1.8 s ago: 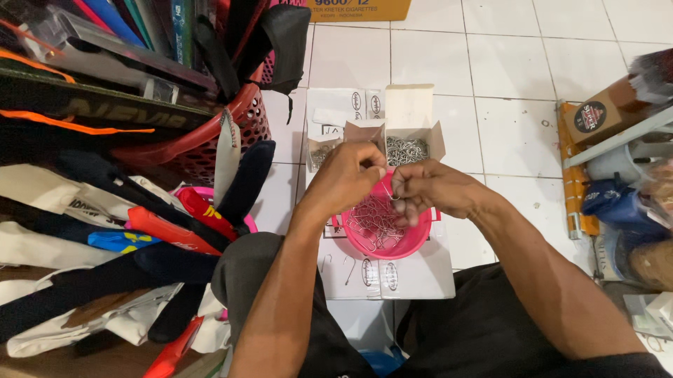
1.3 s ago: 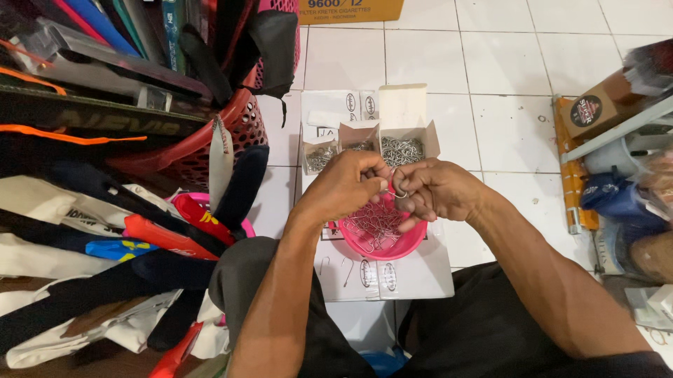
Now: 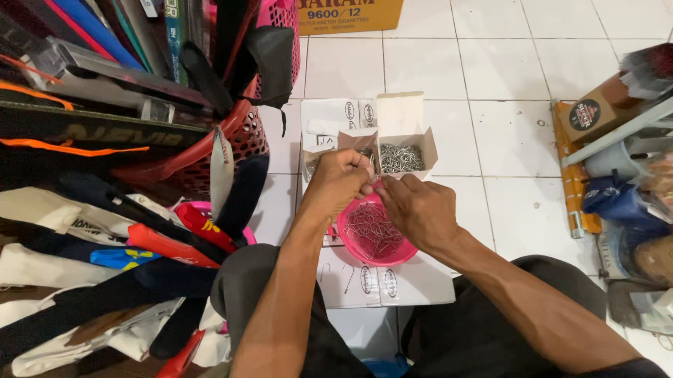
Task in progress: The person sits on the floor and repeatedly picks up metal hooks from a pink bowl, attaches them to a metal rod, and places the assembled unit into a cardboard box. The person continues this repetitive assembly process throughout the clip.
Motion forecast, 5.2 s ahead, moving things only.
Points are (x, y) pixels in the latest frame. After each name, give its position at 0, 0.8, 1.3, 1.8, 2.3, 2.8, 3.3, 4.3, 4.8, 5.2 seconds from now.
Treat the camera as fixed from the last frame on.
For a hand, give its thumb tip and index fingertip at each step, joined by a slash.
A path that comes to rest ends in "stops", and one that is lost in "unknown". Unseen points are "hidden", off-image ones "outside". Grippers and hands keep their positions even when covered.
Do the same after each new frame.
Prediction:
silver metal hook: (376, 181) (379, 177) (403, 167) (395, 178) (391, 171) (392, 170) hidden hidden hidden hidden
left hand: (369, 173)/(373, 169) (374, 174)/(379, 169) (379, 192)/(384, 194) (392, 180)/(394, 176) (381, 159)/(381, 153) (388, 165)/(387, 159) (343, 145)/(345, 140) (332, 144)/(337, 141) (341, 151)/(346, 148) (368, 181)/(377, 181)
right hand: (382, 190)/(384, 182) (388, 181)/(385, 177) (408, 171)/(404, 173) (400, 181)/(396, 189) (398, 170)/(391, 181) (398, 167)/(398, 169) (375, 178)/(375, 175) (374, 223)/(378, 224) (377, 214)/(378, 218) (394, 204)/(386, 212)

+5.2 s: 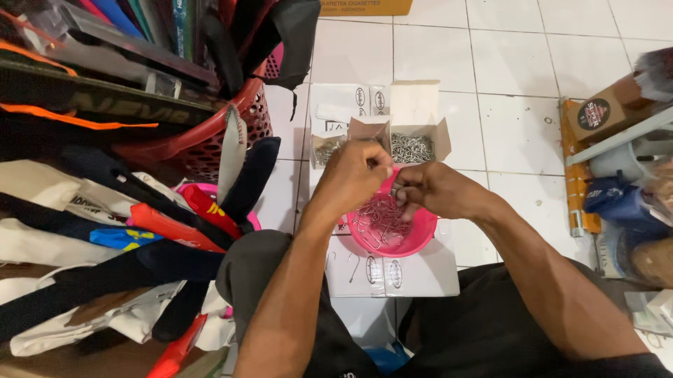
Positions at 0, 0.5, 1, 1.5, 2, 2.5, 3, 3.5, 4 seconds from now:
silver metal hook: (395, 189) (402, 184) (403, 173) (406, 167) (410, 161) (404, 159) hidden hidden hidden
left hand: (384, 169)/(393, 169) (396, 185)/(400, 186) (399, 170)/(406, 165) (400, 159)/(402, 155) (399, 151)/(400, 146) (402, 154)/(402, 149) (347, 128)/(351, 122) (337, 121)/(343, 118) (352, 131)/(358, 130)
right hand: (406, 194)/(397, 202) (404, 194)/(397, 192) (403, 183)/(401, 174) (407, 180)/(407, 164) (416, 165)/(415, 166) (406, 160)/(405, 159) (359, 158)/(360, 156) (355, 166)/(357, 156) (371, 217)/(371, 212)

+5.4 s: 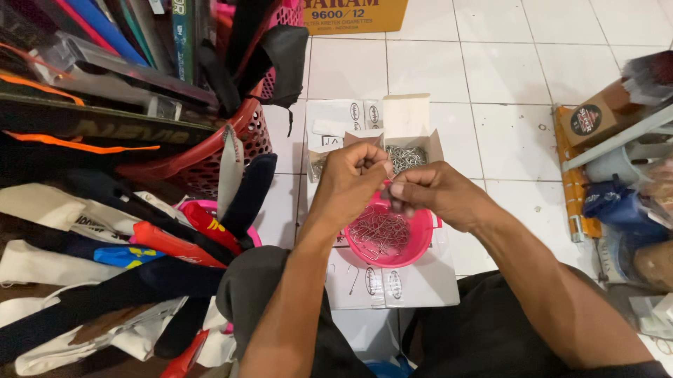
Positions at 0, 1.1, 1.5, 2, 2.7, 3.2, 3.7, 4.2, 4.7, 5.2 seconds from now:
silver metal hook: (388, 184) (400, 160) (399, 161) hidden hidden hidden hidden hidden hidden hidden
silver metal hook: hidden hidden hidden hidden hidden hidden (401, 198) (408, 190) (413, 184) (408, 198)
left hand: (389, 166)/(390, 163) (395, 158)/(395, 151) (396, 159)/(395, 152) (358, 141)/(362, 138) (347, 140)/(352, 136) (355, 144)/(362, 143) (380, 175)/(386, 170) (381, 182)/(392, 181) (380, 180)/(391, 180) (393, 190)/(398, 194)
right hand: (392, 190)/(389, 201) (401, 166)/(401, 163) (398, 168)/(398, 166) (396, 165)/(392, 163) (381, 194)/(377, 188) (377, 237)/(381, 238) (406, 199)/(401, 208) (410, 180)/(411, 187) (419, 164)/(418, 174) (403, 183)/(404, 192)

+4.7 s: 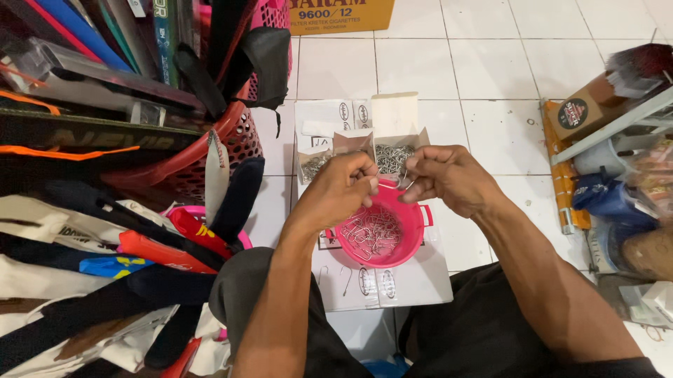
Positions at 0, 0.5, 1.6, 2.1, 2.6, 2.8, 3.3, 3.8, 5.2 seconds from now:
silver metal hook: (403, 183) (398, 197) (401, 155) (383, 172) (386, 151) (390, 158) (386, 161) (387, 160) hidden
left hand: (370, 179)/(380, 179) (382, 190)/(387, 194) (375, 162)/(377, 159) (379, 167)/(383, 161) (384, 156)/(382, 153) (386, 157)/(384, 153) (386, 156)/(383, 152) (387, 158)/(386, 154) (342, 140)/(348, 141)
right hand: (409, 162)/(408, 172) (393, 182)/(394, 191) (396, 163)/(393, 161) (391, 175)/(380, 172) (402, 166)/(403, 168) (398, 167)/(397, 170) (392, 167)/(390, 173) (393, 169)/(390, 173) (374, 228)/(374, 228)

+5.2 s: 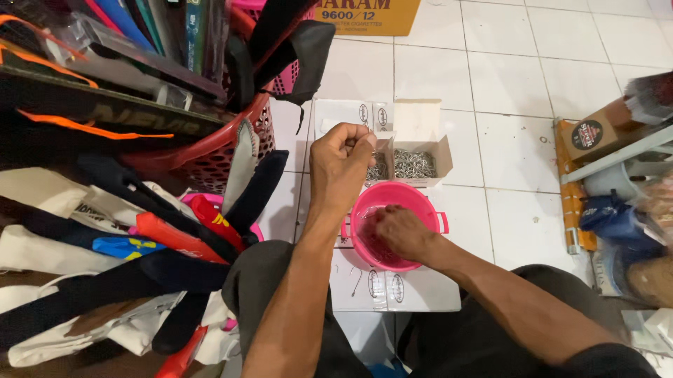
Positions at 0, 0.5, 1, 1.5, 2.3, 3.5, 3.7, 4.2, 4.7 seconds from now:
tangled bunch of metal hooks: hidden (392, 219) (409, 198) (410, 201) (400, 198) (400, 197) (400, 199) (393, 206) hidden
left hand: (369, 140)/(375, 141) (373, 144)/(378, 143) (395, 191)/(399, 194) (394, 202)/(397, 207) (390, 191)/(394, 193) (387, 187)/(393, 188) (387, 188)/(392, 189) (384, 196)/(389, 202) (404, 178)/(408, 174)
right hand: (383, 231)/(383, 231) (399, 222)/(392, 221) (418, 187)/(415, 198) (417, 187)/(409, 193) (414, 202)/(409, 206) (430, 188)/(418, 185) (427, 184)/(414, 190) (431, 188)/(423, 186) (430, 184)/(425, 181)

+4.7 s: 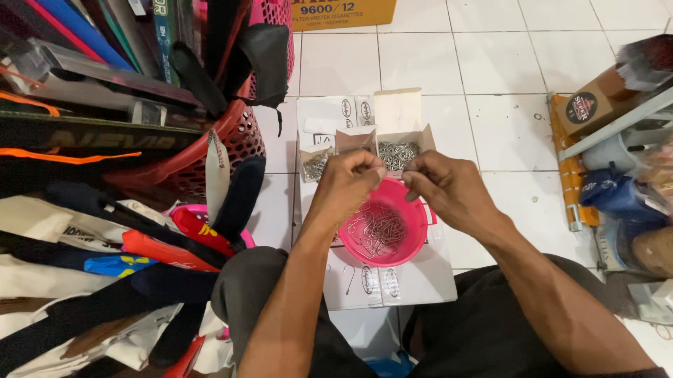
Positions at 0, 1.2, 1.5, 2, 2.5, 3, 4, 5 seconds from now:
left hand: (382, 174)/(387, 169) (342, 149)/(347, 149) (336, 143)/(339, 145) (342, 147)/(347, 149) (353, 157)/(357, 159) (372, 179)/(382, 179) (391, 179)/(394, 174) (399, 189)/(400, 183)
right hand: (409, 177)/(404, 175) (382, 159)/(386, 160) (363, 164)/(366, 159) (369, 227)/(367, 224) (392, 209)/(381, 209) (407, 182)/(400, 171) (417, 183)/(407, 164) (412, 175)/(406, 170)

